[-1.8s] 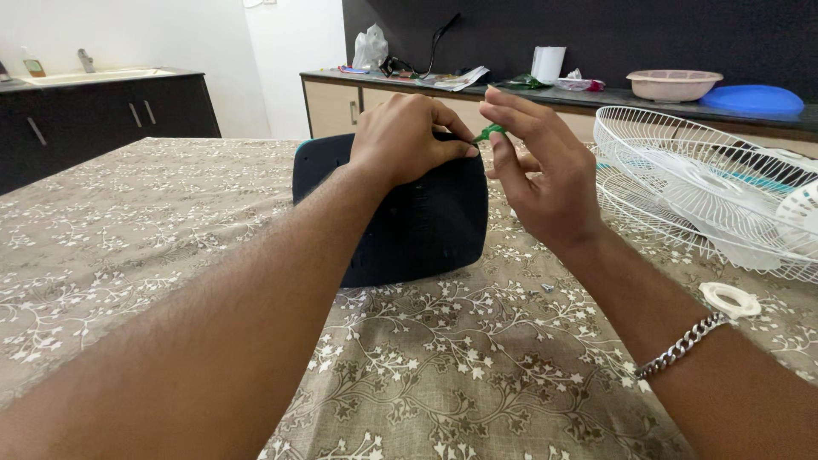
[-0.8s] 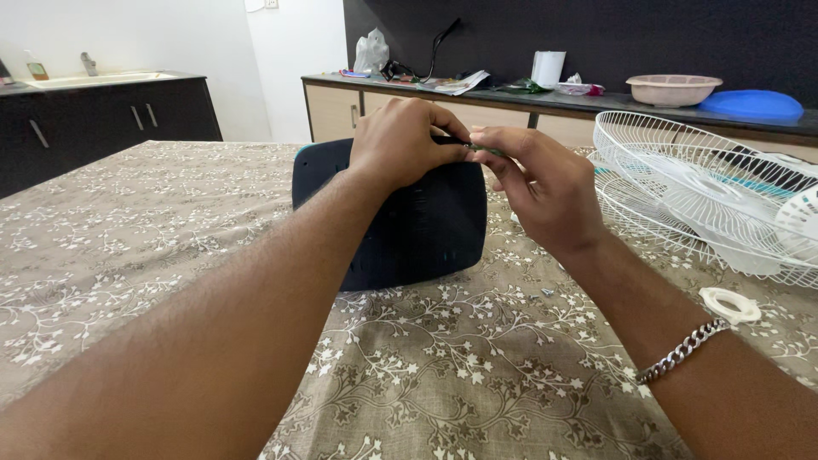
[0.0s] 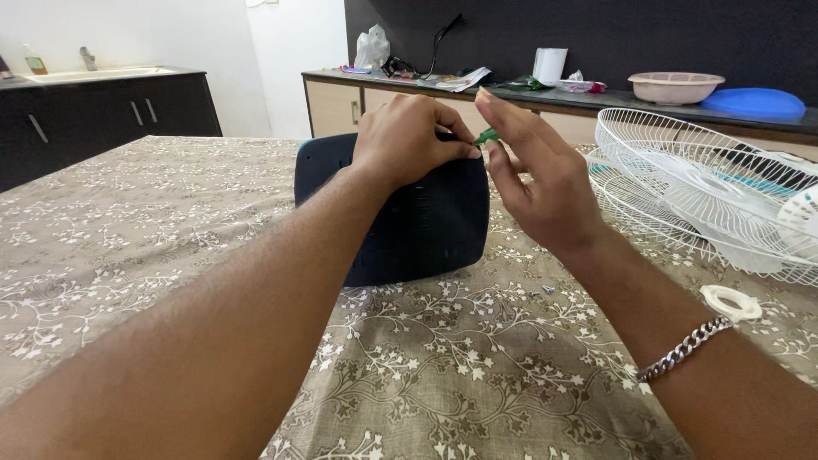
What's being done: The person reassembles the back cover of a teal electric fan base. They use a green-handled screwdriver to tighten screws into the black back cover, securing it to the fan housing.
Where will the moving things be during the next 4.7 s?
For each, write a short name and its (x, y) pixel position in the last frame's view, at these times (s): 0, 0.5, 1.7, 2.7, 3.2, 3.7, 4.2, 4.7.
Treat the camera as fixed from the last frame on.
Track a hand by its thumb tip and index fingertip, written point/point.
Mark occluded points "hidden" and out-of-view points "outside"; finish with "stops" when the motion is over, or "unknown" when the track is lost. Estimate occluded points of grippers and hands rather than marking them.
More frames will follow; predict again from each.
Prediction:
green-handled screwdriver: (487, 135) (478, 142) hidden (500, 143) (501, 154) (502, 149) (503, 145) (506, 138)
right hand: (490, 150)/(482, 104) (484, 149)/(470, 117) (487, 150)/(476, 125) (505, 152)/(495, 128) (489, 163)/(490, 116) (482, 155)/(485, 137) (500, 155)/(499, 108) (509, 146)/(501, 123)

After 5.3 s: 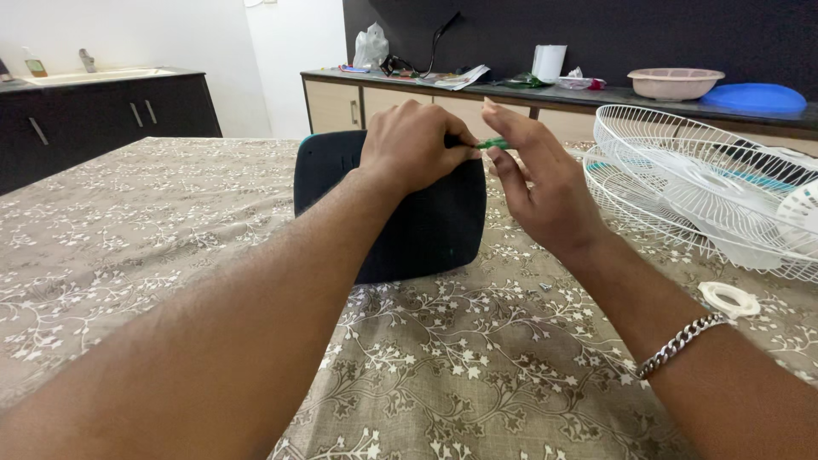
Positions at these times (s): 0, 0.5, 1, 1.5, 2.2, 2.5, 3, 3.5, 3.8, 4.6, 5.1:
fan base with black back cover: (396, 206) (397, 204) (398, 206) (400, 206) (392, 208) (387, 207) (392, 208) (378, 182) (393, 154) (377, 163) (363, 169)
green-handled screwdriver: (496, 143) (503, 145) (488, 146) (519, 140) (549, 146) (538, 253) (535, 269) (512, 205) (501, 208) (516, 214) (510, 223)
small silver screw: hidden hidden hidden hidden hidden (464, 145) (472, 147) (461, 123) (481, 115) (448, 91) (428, 92)
left hand: (474, 156)/(467, 144) (478, 153)/(471, 137) (480, 157)/(467, 145) (478, 158)/(471, 146) (474, 145)/(472, 129) (352, 93)/(316, 78) (352, 250)/(321, 236) (321, 196)/(322, 206) (335, 188)/(344, 198) (422, 202)/(396, 196) (411, 207)/(400, 203)
right hand: (490, 156)/(485, 118) (483, 152)/(496, 138) (488, 155)/(481, 130) (499, 145)/(513, 138) (531, 150)/(520, 165) (522, 290)/(527, 285) (521, 292)/(531, 284) (492, 215)/(485, 219) (481, 206)/(478, 224) (484, 208)/(484, 214) (480, 221)/(476, 218)

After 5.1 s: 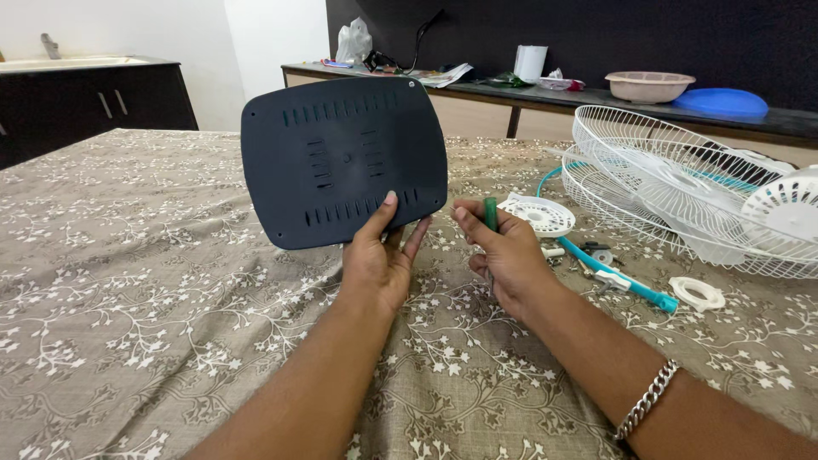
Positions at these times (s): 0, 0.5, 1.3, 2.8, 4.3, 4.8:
fan base with black back cover: (345, 160) (367, 157) (368, 155) (365, 147) (357, 149) (358, 148)
green-handled screwdriver: (491, 217) (490, 219) (489, 220) (475, 225) (476, 222) (502, 208)
small silver screw: (412, 84) (444, 95) (446, 95) (454, 106) (440, 93) (441, 90)
left hand: (393, 199)/(382, 196) (411, 205)/(401, 198) (412, 206)/(401, 197) (389, 193)/(365, 196) (393, 191)/(373, 189) (424, 207)/(378, 193)
right hand: (461, 215)/(457, 212) (456, 214)/(453, 217) (453, 213)/(454, 214) (438, 228)/(445, 208) (437, 222)/(445, 209) (473, 191)/(466, 203)

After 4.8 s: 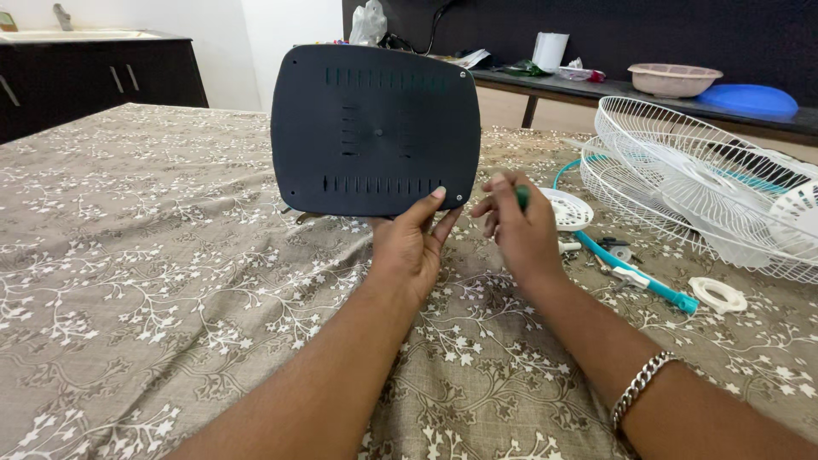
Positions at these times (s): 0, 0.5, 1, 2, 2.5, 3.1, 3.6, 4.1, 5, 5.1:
green-handled screwdriver: (521, 199) (532, 169) (519, 180) (500, 186) (502, 186) (494, 183) (495, 182) (497, 181) (499, 189) (499, 189)
left hand: (441, 195)/(393, 179) (443, 192)/(398, 183) (449, 195)/(419, 182) (448, 196)/(421, 181) (448, 196)/(423, 182) (446, 198)/(420, 182) (446, 201)/(422, 185) (445, 199)/(419, 185) stops
right hand: (492, 180)/(484, 193) (520, 176)/(519, 168) (493, 187)/(508, 177) (482, 191)/(486, 155) (487, 189)/(485, 156) (488, 192)/(487, 148) (489, 190)/(486, 148) (496, 190)/(491, 146) (486, 200)/(492, 162) (488, 201)/(493, 156)

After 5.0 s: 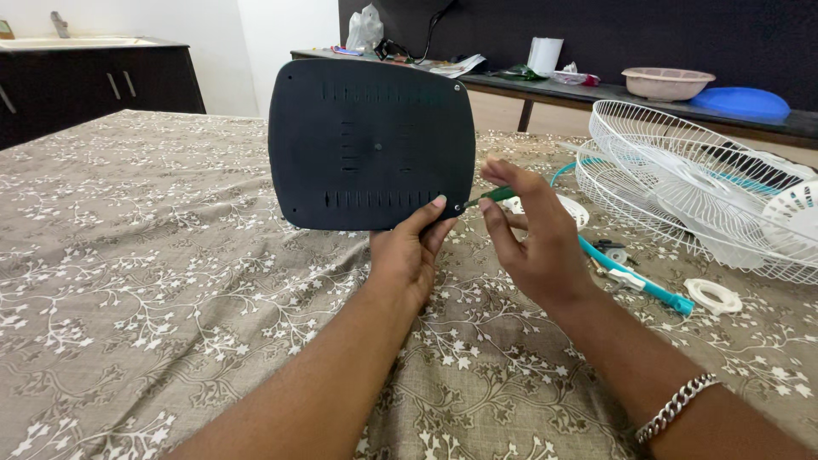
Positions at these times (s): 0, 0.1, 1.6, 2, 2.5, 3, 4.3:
fan base with black back cover: (373, 146) (375, 146) (377, 146) (379, 145) (374, 139) (358, 140) (417, 185)
green-handled screwdriver: (496, 195) (496, 195) (495, 200) (506, 189) (557, 194) (547, 256) (498, 252)
small silver screw: (456, 87) (459, 88) (461, 91) (464, 91) (456, 84) (430, 68) (500, 134)
small silver screw: (458, 207) (458, 208) (456, 209) (459, 210) (454, 201) (448, 186) hidden
left hand: (441, 203)/(413, 190) (440, 204)/(412, 193) (441, 205)/(416, 189) (444, 203)/(416, 189) (380, 174)/(387, 190) (361, 179)/(358, 192) (376, 192)/(366, 196)
right hand: (483, 207)/(489, 170) (485, 208)/(489, 164) (472, 209)/(493, 189) (482, 194)/(507, 177) (529, 203)/(534, 209) (526, 286)/(533, 280) (496, 272)/(501, 255)

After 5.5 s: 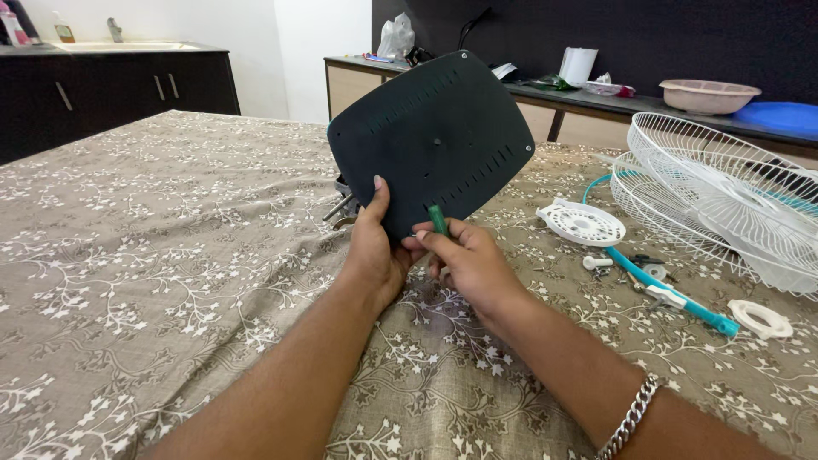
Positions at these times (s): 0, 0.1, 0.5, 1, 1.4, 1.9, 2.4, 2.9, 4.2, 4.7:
green-handled screwdriver: (440, 224) (439, 222) (436, 226) (435, 240) (436, 239) (437, 238) (435, 240) (439, 242) (479, 191) (466, 204)
small silver screw: (464, 55) (462, 51) (480, 60) (473, 56) (475, 56) (474, 53) (474, 56) (478, 57) (465, 48) (481, 56)
left hand: (376, 176)/(407, 185) (373, 177)/(403, 185) (381, 179)/(398, 187) (380, 177)/(401, 183) (378, 176)/(401, 183) (381, 172)/(407, 182) (379, 176)/(405, 182) (381, 177)/(405, 185) (394, 179)/(403, 176) (403, 182)/(408, 182)
right hand: (423, 234)/(413, 235) (424, 232)/(414, 233) (418, 231)/(411, 236) (413, 245)/(408, 227) (410, 244)/(413, 229) (412, 243)/(416, 233) (411, 245)/(414, 232) (415, 243)/(408, 227) (472, 193)/(466, 188) (447, 213)/(456, 201)

